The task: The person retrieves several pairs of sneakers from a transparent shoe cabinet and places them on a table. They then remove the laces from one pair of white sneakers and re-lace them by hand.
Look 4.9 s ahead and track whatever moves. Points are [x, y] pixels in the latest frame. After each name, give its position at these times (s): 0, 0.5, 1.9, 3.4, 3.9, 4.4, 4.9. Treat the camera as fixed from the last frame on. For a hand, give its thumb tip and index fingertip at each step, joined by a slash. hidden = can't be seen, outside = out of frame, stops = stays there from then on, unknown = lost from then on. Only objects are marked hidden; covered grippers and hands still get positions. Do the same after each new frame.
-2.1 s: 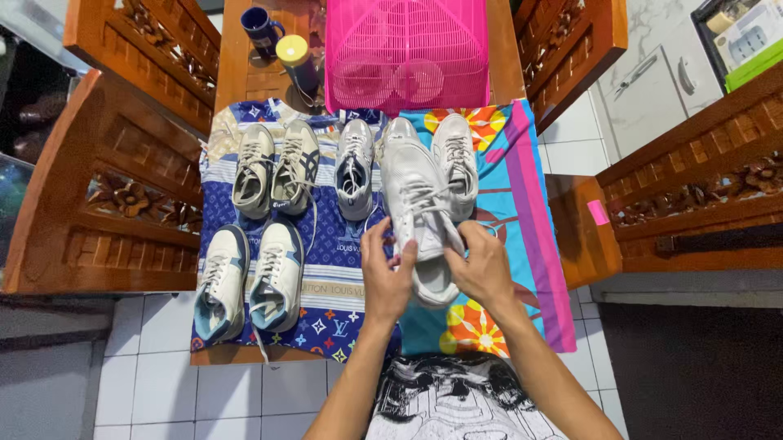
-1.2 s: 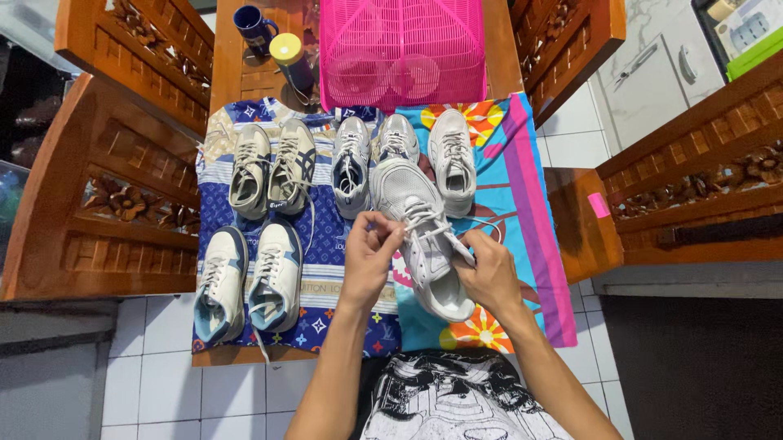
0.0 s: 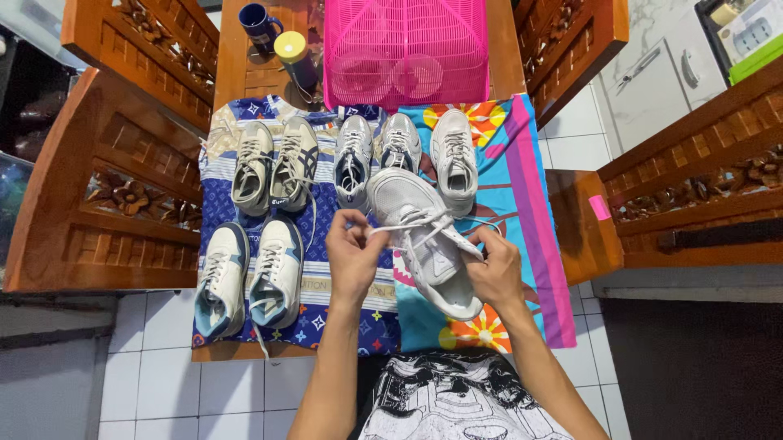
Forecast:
white sneaker: [423, 241] [417, 242] [444, 231] [427, 248] [424, 262] [424, 257] [430, 247]
white shoelace: [414, 224] [404, 225] [405, 221] [434, 248] [434, 245] [437, 232] [449, 217]
left hand: [385, 231]/[369, 222] [360, 223]/[350, 219] [295, 225]/[282, 241] [429, 281]/[398, 219] [425, 280]/[397, 226] [425, 281]/[398, 221] [422, 265]/[399, 214]
right hand: [466, 248]/[470, 244] [460, 246]/[466, 241] [480, 239]/[486, 240] [445, 266]/[448, 263] [483, 217]/[484, 222] [446, 234]/[452, 236] [466, 208]/[471, 203]

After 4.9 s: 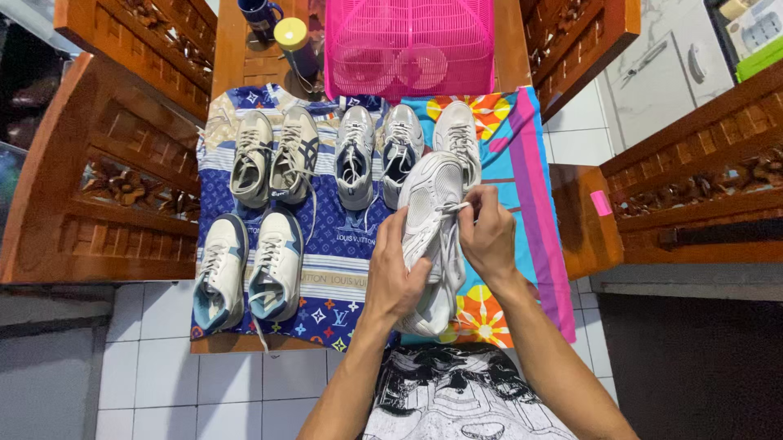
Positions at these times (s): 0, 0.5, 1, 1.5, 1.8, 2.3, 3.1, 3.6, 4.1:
white sneaker: [432, 242] [429, 255] [421, 253] [423, 255] [417, 255] [414, 242] [429, 265] [428, 266] [420, 267]
white shoelace: [451, 211] [457, 215] [467, 211] [499, 215] [506, 213] [428, 216] [447, 212] [449, 214] [446, 239]
left hand: [424, 260]/[401, 208] [408, 264]/[398, 220] [392, 263]/[391, 222] [394, 267]/[395, 221] [386, 265]/[392, 223] [393, 259]/[386, 214] [415, 268]/[413, 230] [411, 267]/[406, 227] [410, 268]/[405, 226]
right hand: [468, 203]/[474, 198] [505, 167]/[508, 168] [580, 144]/[548, 163] [692, 125]/[662, 145] [715, 131]/[684, 168] [471, 227]/[478, 202] [450, 192]/[454, 186] [462, 191]/[460, 183] [434, 222]/[442, 214]

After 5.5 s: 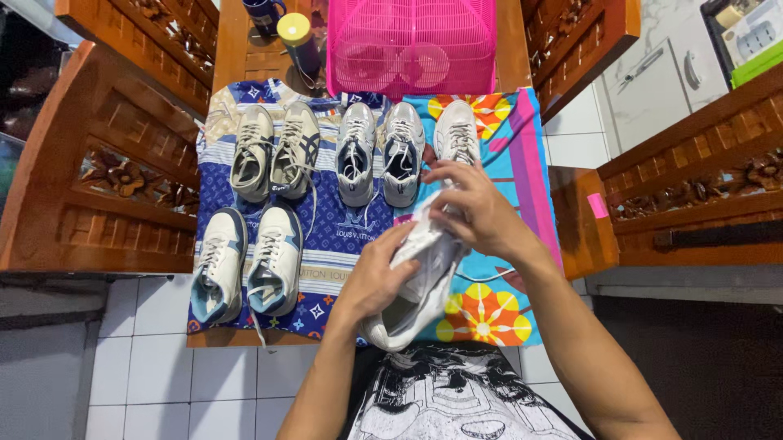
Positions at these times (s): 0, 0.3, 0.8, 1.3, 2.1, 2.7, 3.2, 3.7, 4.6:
white sneaker: [422, 269] [424, 270] [425, 267] [423, 244] [434, 242] [434, 244] [439, 240] [441, 236] [430, 239]
white shoelace: [448, 235] [451, 233] [460, 224] [441, 229] [450, 222] [457, 217] [462, 208] [465, 198] [478, 197]
left hand: [414, 265]/[412, 224] [414, 271]/[414, 229] [407, 272]/[409, 229] [404, 254]/[397, 217] [421, 259]/[409, 214] [417, 245]/[409, 212] [421, 243]/[414, 211] [417, 243]/[415, 211] [402, 244]/[404, 217]
right hand: [431, 219]/[436, 211] [445, 233]/[435, 217] [542, 120]/[538, 128] [503, 287]/[499, 291] [454, 219]/[465, 214] [468, 216]/[471, 203] [470, 197]/[472, 192] [480, 177]/[477, 178] [533, 143]/[520, 164]

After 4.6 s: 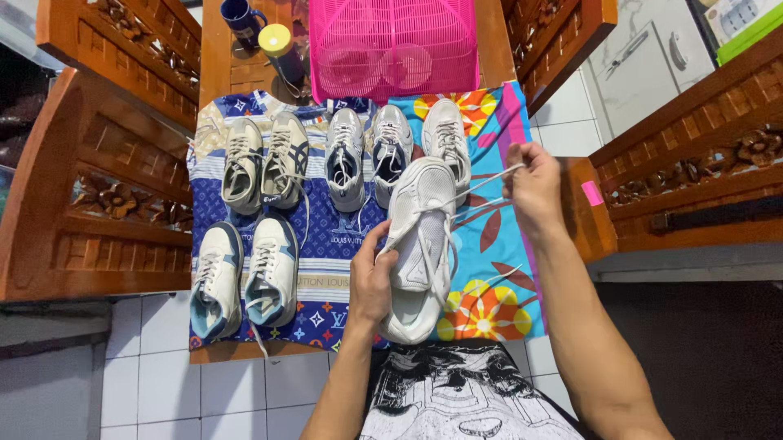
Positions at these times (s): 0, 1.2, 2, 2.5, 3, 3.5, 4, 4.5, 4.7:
white sneaker: [420, 247] [418, 246] [420, 247] [422, 249] [419, 247] [412, 249] [399, 242] [420, 263] [421, 266]
white shoelace: [465, 202] [448, 207] [445, 213] [461, 214] [460, 214] [482, 209] [413, 210] [433, 235] [435, 234]
left hand: [391, 255]/[393, 227] [392, 255]/[391, 224] [400, 256]/[392, 225] [395, 259]/[393, 226] [392, 259]/[391, 226] [387, 262]/[385, 227] [377, 253]/[368, 219] [408, 263]/[396, 231] [406, 268]/[398, 237]
right hand: [513, 145]/[503, 166] [453, 206]/[451, 200] [446, 206]/[451, 196] [483, 182]/[488, 173] [484, 183]/[492, 187] [566, 164]/[563, 175] [514, 243]/[511, 224] [433, 227]/[428, 217] [434, 225]/[429, 216]

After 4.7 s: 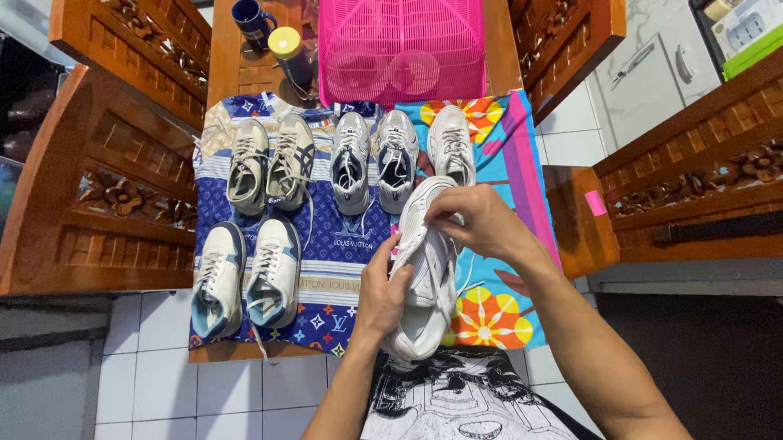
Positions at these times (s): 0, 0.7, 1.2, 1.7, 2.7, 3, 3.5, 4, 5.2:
white sneaker: [423, 266] [428, 270] [426, 273] [425, 272] [425, 280] [435, 276] [425, 282] [437, 285] [381, 243]
white shoelace: [438, 235] [444, 219] [449, 236] [446, 221] [455, 238] [455, 230] [441, 240] [507, 192] [491, 192]
left hand: [408, 268]/[401, 236] [412, 268]/[404, 237] [405, 261]/[405, 233] [405, 259]/[408, 234] [412, 266]/[413, 238] [413, 271]/[414, 240] [413, 271]/[416, 241] [417, 283]/[416, 248] [343, 249]/[354, 220]
right hand: [438, 226]/[433, 216] [442, 188]/[446, 189] [424, 221]/[427, 207] [432, 201]/[429, 179] [432, 228]/[436, 218] [477, 143]/[483, 145] [438, 232]/[438, 224] [553, 75]/[541, 90] [598, 185]/[595, 192]

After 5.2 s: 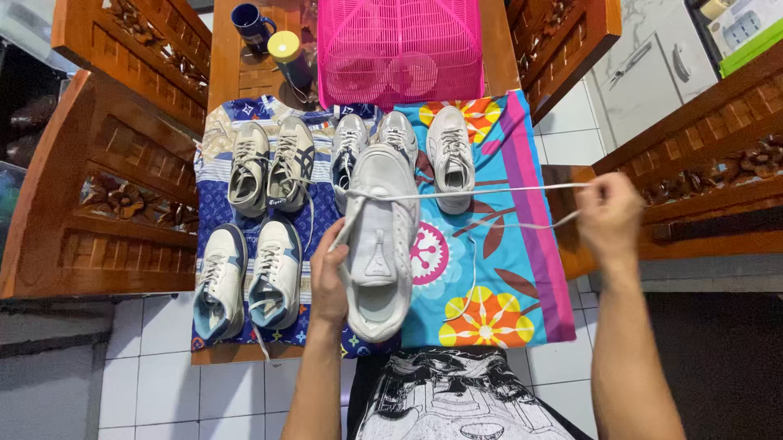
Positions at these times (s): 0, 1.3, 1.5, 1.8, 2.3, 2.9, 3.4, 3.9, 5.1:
white sneaker: [379, 242] [354, 249] [357, 255] [417, 257] [429, 261] [439, 266] stops
white shoelace: [489, 192] [601, 188] [655, 225] [734, 183] [665, 171] [484, 174] [469, 200] [472, 206] [356, 254]
left hand: [342, 248]/[354, 220] [320, 246]/[326, 230] [321, 250]/[328, 237] [391, 251]/[392, 241] [416, 259]/[405, 241] [379, 165]/[383, 176] [267, 208]/[264, 216] [261, 226]/[259, 234] [460, 246]/[460, 225]
right hand: [595, 184]/[593, 191] outside/[774, 178] outside outside outside [597, 165]/[589, 167] [674, 184]/[677, 178] [723, 179]/[723, 177] [444, 253]/[445, 245]

